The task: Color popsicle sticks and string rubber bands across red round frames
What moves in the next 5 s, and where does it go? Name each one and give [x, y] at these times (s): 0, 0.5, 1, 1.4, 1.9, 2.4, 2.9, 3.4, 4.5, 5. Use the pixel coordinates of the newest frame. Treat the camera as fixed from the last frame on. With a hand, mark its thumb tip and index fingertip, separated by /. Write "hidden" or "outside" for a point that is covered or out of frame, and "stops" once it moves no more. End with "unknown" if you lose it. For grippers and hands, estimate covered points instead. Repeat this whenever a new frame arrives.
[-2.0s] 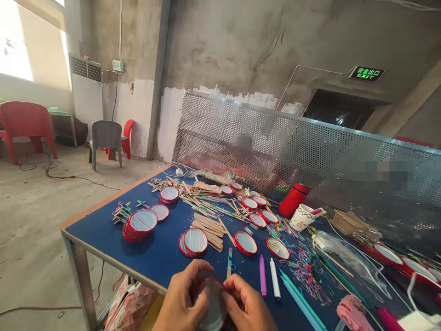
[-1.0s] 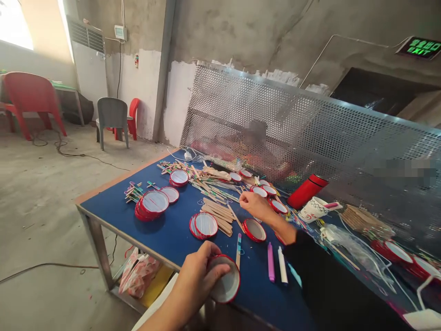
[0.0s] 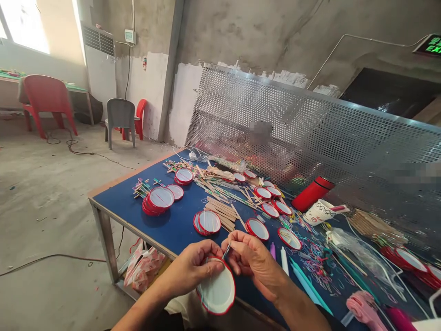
red round frame: [216, 286] [223, 282] [225, 276] [223, 272] [222, 274] [222, 279] [224, 277] [223, 279] [240, 263] [241, 269]
blue rubber band: [226, 251] [232, 266] [225, 279] [225, 270] [224, 270] hidden hidden hidden hidden hidden
left hand: [230, 262]/[220, 262] [230, 257]/[218, 261] [226, 254]/[219, 257] [224, 252]/[217, 255] [221, 254]/[222, 252] [218, 254]/[223, 262] [220, 254]/[222, 257] [222, 254]/[223, 255] [223, 278]/[228, 250] [217, 278]/[235, 251]
right hand: [227, 240]/[227, 249] [238, 268]/[241, 281] unknown

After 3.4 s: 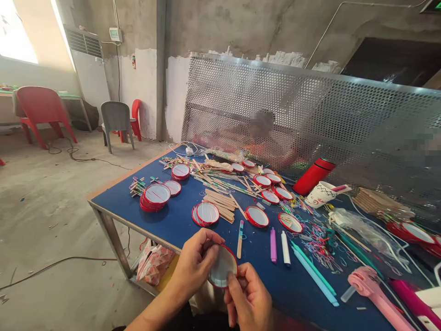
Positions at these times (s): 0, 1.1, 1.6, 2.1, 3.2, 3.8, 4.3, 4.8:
red round frame: [221, 266] [237, 250] [238, 255] [222, 267] [220, 267] [220, 268] [221, 268] [219, 276]
left hand: [219, 243]/[220, 244] [222, 265]/[225, 239] [216, 265]/[230, 239] [227, 262]/[227, 238] [225, 253]/[226, 259] [226, 252]/[226, 259] [226, 251]/[226, 259] [230, 256]/[228, 245]
right hand: [229, 266]/[229, 284] [237, 257]/[236, 268] unknown

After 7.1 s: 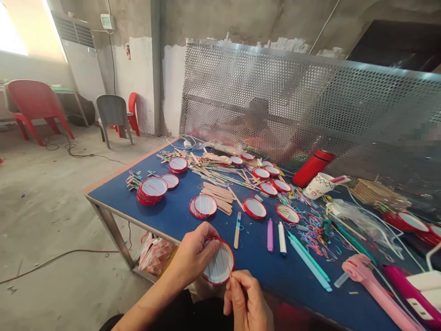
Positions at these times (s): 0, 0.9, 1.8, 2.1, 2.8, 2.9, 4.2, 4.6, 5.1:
red round frame: [216, 261] [226, 258] [226, 257] [225, 259] [222, 260] [221, 259] [226, 273] [228, 273] [231, 277]
left hand: [216, 240]/[216, 242] [224, 243]/[219, 239] [218, 238]/[222, 240] [217, 238]/[221, 245] [223, 250]/[228, 246] [221, 245]/[225, 246] [223, 276]/[217, 266] [219, 267]/[218, 267] [223, 271]/[216, 273]
right hand: [236, 280]/[226, 281] [237, 254]/[231, 267] [236, 258]/[232, 275] [235, 260]/[230, 276] [230, 259]/[230, 278] [228, 259]/[228, 277] [237, 276]/[228, 271] [235, 278]/[229, 277] [238, 277]/[233, 287]

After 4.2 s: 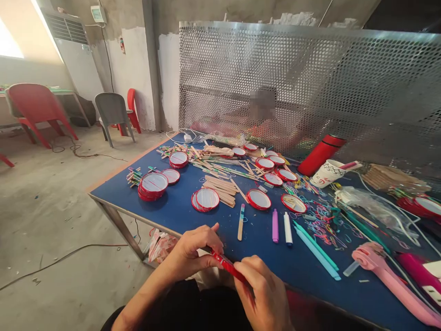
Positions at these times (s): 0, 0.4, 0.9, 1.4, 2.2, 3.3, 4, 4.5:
red round frame: [228, 266] [230, 266] [233, 269] [232, 277] [233, 277] [234, 267] [237, 254] [238, 249]
left hand: [225, 269]/[219, 259] [221, 260]/[220, 260] [224, 264]/[219, 266] [225, 265]/[222, 268] [225, 264]/[225, 266] [231, 247]/[224, 245] [227, 240]/[227, 231] [230, 237]/[231, 224]
right hand: [239, 268]/[230, 264] [238, 270]/[232, 270] [241, 269]/[236, 279] [239, 275]/[229, 278] [240, 271]/[244, 289] [250, 267]/[246, 249] [247, 245]/[242, 237] [253, 240]/[247, 233]

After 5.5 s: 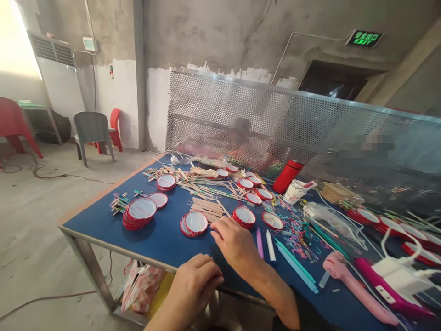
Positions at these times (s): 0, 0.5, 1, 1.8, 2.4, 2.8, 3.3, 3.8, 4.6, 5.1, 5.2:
red round frame: [196, 222] [195, 223] [196, 225] [225, 207] [256, 202] [236, 233] [222, 244] [206, 227] [212, 218] stops
stack of red round frames: [189, 227] [188, 229] [188, 230] [218, 208] [246, 212] stops
left hand: [224, 272]/[220, 283] [229, 290]/[220, 291] [236, 299]/[221, 295] [220, 288]/[216, 293] [222, 276]/[224, 287] [214, 218]/[213, 235] [223, 232]/[215, 243] [203, 220]/[196, 221] [197, 225]/[199, 209] [223, 260]/[229, 263] [224, 261]/[231, 263]
right hand: [215, 232]/[209, 233] [196, 229]/[195, 207] [198, 234]/[191, 202] [220, 216]/[222, 187] [248, 208]/[253, 185] [228, 246]/[242, 204] [245, 254]/[247, 235] [343, 275]/[333, 267] [238, 237]/[232, 238] [254, 230]/[248, 235] [274, 225]/[269, 230]

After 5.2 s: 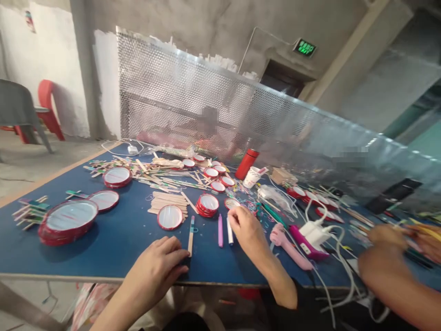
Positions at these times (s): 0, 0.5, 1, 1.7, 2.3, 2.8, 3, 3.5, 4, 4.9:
pink hot glue gun: [281, 238] [281, 238] [281, 238] [281, 238] [285, 236] [317, 242] [300, 253] [217, 255] [215, 253] [212, 252]
left hand: [184, 259]/[192, 259] [186, 269]/[196, 259] [192, 290]/[195, 262] [182, 270]/[196, 255] [188, 267]/[195, 253] [184, 268]/[195, 255] [184, 268]/[195, 255] [195, 285]/[195, 267] stops
right hand: [233, 213]/[229, 218] [285, 227]/[280, 234] [197, 230]/[193, 233] [263, 209]/[266, 203] [284, 245]/[287, 237] [298, 241]/[296, 239] [292, 259]/[280, 257] [218, 263]/[214, 271] [216, 261]/[213, 271] [211, 260]/[213, 269]

